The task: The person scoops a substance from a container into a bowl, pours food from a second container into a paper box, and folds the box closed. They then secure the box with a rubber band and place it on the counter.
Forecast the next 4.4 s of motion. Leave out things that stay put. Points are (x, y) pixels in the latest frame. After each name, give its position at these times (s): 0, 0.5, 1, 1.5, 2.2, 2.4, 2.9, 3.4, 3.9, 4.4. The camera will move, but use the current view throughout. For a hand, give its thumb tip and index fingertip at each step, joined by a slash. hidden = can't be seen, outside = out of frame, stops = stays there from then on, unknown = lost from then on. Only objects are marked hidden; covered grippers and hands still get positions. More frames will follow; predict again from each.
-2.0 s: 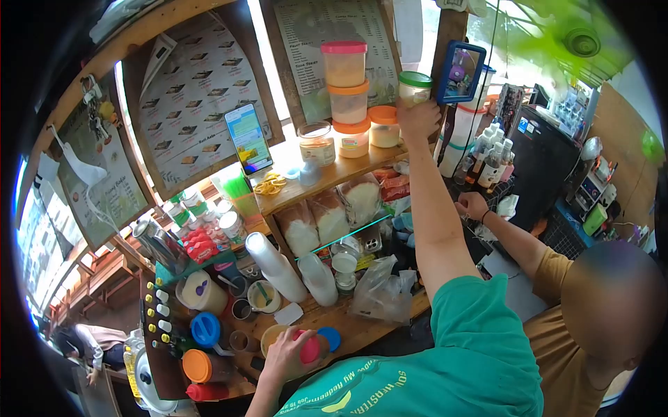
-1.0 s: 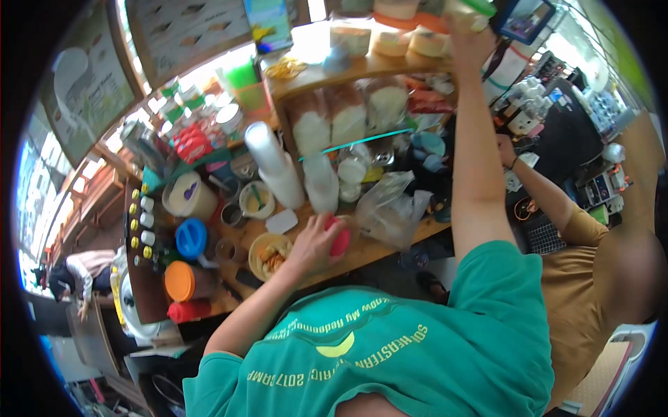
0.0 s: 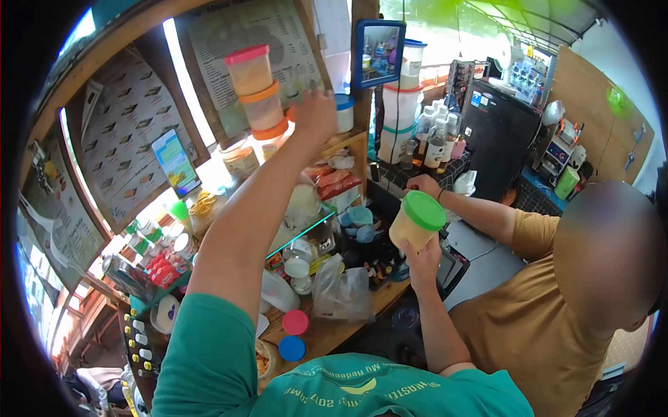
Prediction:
green-lidded jar of pale powder: (417, 221) (420, 194) (326, 124) (309, 126) stops
clear jar of cream-colored powder: hidden hidden (235, 358) (197, 403) (254, 381) (257, 405) (266, 394) (287, 362) (296, 346) (289, 348)
round orange jar lid: hidden hidden (213, 347) (178, 400) (240, 386) (244, 415) (250, 402) (257, 361) hidden hidden
small metal spoon: hidden hidden hidden hidden hidden hidden hidden (300, 347) (300, 347) (283, 351)
left hand: (331, 112)/(327, 96) (333, 115)/(329, 101) (219, 345)/(183, 322) (191, 394)/(154, 382) (253, 400)/(240, 368) outside outside/(254, 390) (268, 373)/(252, 344) (245, 345)/(262, 346) (274, 374)/(278, 369)
right hand: (402, 237)/(417, 223) (405, 207)/(419, 198) (313, 150)/(321, 134) (302, 144)/(327, 128) (244, 411)/(229, 371) outside/(236, 394) (251, 413)/(251, 377) (268, 382)/(278, 356) (279, 373)/(293, 335) (282, 376)/(287, 336)

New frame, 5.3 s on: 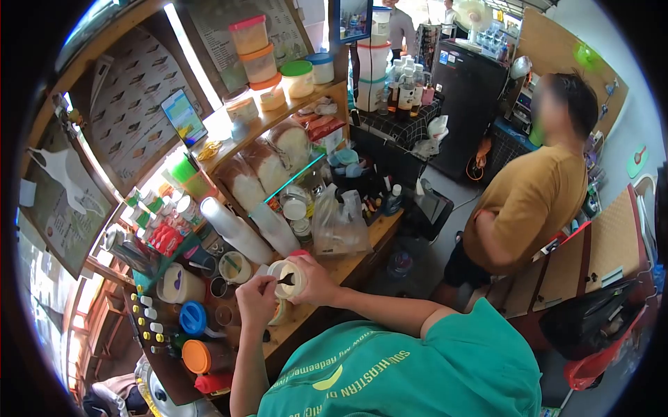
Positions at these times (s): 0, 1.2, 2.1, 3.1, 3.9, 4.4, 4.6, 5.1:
clear jar of cream-colored powder: (287, 279) (285, 308) (289, 312) (289, 304) (450, 176) (477, 163) stops
small metal spoon: (283, 280) (281, 306) (243, 304) (287, 305) (448, 176) hidden hidden hidden
left hand: (272, 278)/(273, 277) (271, 308)/(270, 304) (234, 304)/(233, 303) (281, 306)/(280, 304) (429, 176)/(437, 170) (487, 167)/(485, 147) (489, 166)/(484, 148) (487, 165)/(479, 150)
right hand: (292, 297)/(289, 256) (290, 321)/(280, 290) (290, 326)/(289, 296) (291, 321)/(290, 285) (450, 191)/(450, 159) (472, 179)/(464, 154) (472, 177)/(466, 155) (472, 183)/(460, 166)

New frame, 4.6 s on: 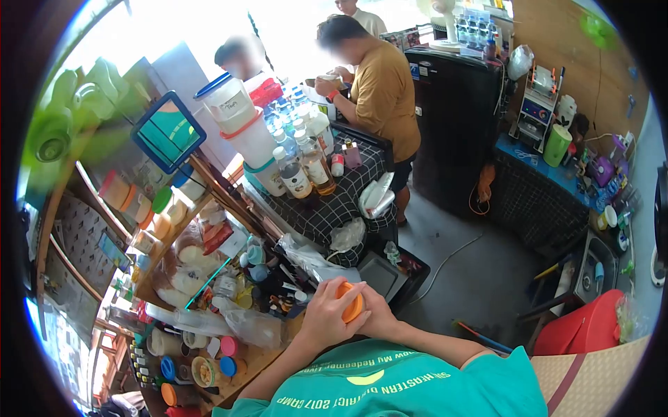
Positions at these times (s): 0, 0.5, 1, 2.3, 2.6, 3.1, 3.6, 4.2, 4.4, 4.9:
clear jar of cream-colored powder: (352, 304) (355, 301) (339, 302) (313, 310) (310, 318) (264, 339) (220, 350) (252, 333) (287, 308) (367, 265)
round orange jar lid: (350, 302) (352, 300) (320, 289) (297, 306) (295, 315) (250, 340) (213, 349) (245, 327) (278, 305) (358, 264)
left hand: (368, 312)/(362, 282) (369, 306)/(359, 281) (336, 293)/(326, 268) (315, 316)/(305, 285) (311, 323)/(301, 299) (264, 350)/(254, 332) (224, 362)/(217, 344) (255, 348)/(225, 302) (297, 324)/(259, 280) (383, 277)/(345, 239)
right hand: (342, 323)/(344, 285) (350, 323)/(345, 292) (351, 277)/(322, 279) (314, 283)/(299, 308) (311, 290)/(296, 316) (263, 315)/(252, 327) (219, 331)/(214, 334) (259, 308)/(244, 332) (296, 279)/(278, 302) (369, 243)/(360, 268)

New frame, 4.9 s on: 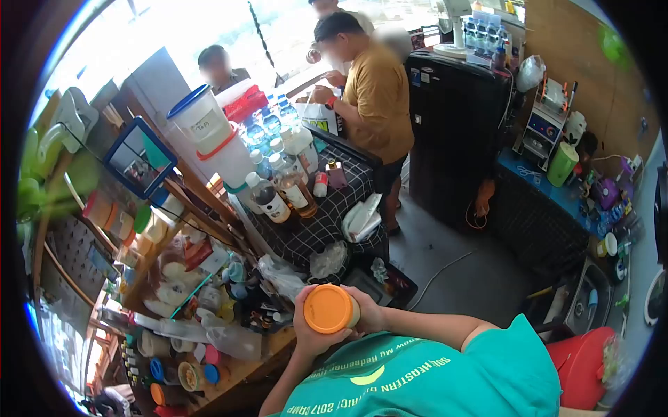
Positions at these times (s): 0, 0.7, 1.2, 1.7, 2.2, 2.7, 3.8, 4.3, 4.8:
clear jar of cream-colored powder: (336, 311) (201, 307) (130, 212) (138, 195) hidden hidden hidden hidden hidden
round orange jar lid: (327, 309) (180, 307) (118, 207) (130, 189) hidden hidden hidden hidden hidden
left hand: (349, 327)/(313, 283) (199, 314)/(174, 292) (130, 199)/(116, 196) (141, 178)/(141, 175) (157, 187)/(147, 175) (156, 193)/(137, 179) (286, 326)/(281, 315) (330, 368)/(330, 362) (340, 387)/(336, 386)
right hand: (342, 284)/(329, 311) (318, 306)/(310, 326) (361, 304)/(352, 315) (385, 316)/(375, 325) (396, 312)/(388, 321) (399, 310)/(393, 320) (415, 302)/(414, 309) (444, 313)/(446, 315) (445, 314)/(450, 317)

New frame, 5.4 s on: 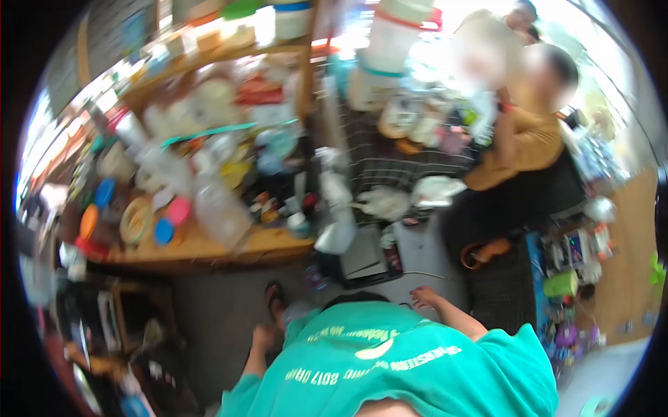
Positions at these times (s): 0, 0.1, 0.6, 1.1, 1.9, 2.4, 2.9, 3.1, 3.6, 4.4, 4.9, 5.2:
blue-lidded jar of orange powder: (165, 231) (165, 231) (170, 229) (160, 234) (246, 228) outside outside outside outside outside stops
pink-lidded jar of tan powder: outside outside outside outside outside outside outside outside outside outside (189, 165) (217, 254)
left hand: (274, 327)/(270, 327) (244, 308)/(242, 307) (171, 228)/(161, 211) (161, 245)/(148, 208) (222, 257)/(249, 203) outside outside (246, 5)/outside (246, 15)/outside unknown
right hand: (409, 291)/(411, 292) (396, 288)/(396, 289) (345, 307)/(344, 311) (301, 267)/(306, 266) (260, 193)/(234, 196) (342, 249)/(310, 250) (366, 276)/(340, 274) (363, 277)/(339, 275) (365, 277)/(342, 276) (366, 286)/(347, 284) (258, 258)/(277, 218) (213, 293)/(200, 235)

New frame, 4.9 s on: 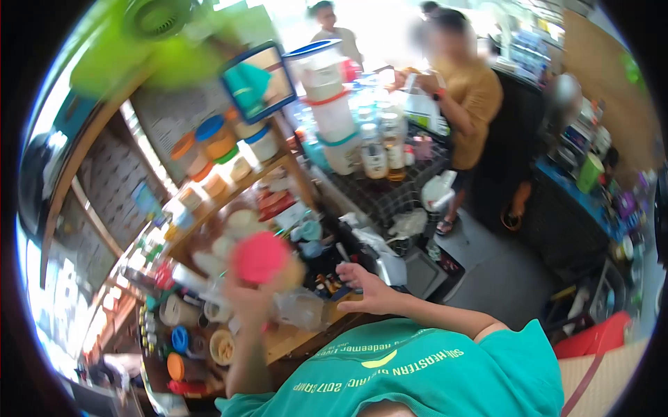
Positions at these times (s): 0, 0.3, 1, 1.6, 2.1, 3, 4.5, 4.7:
pink-lidded jar of tan powder: (267, 263) (312, 315) (300, 308) (302, 306) (301, 297) (186, 99) (225, 94) (225, 94)
left hand: (280, 268)/(243, 238) (318, 332)/(296, 291) (285, 312)/(271, 294) (292, 319)/(285, 300) (295, 324)/(276, 281) (190, 89)/(173, 89) (195, 149)/(175, 125) (189, 152)/(168, 122)
right hand: (341, 302)/(339, 272) (323, 338)/(295, 307) (302, 333)/(283, 300) (302, 290)/(286, 293) (310, 271)/(287, 291) (440, 271)/(429, 272) (419, 298)/(416, 300) (417, 300)/(414, 302)

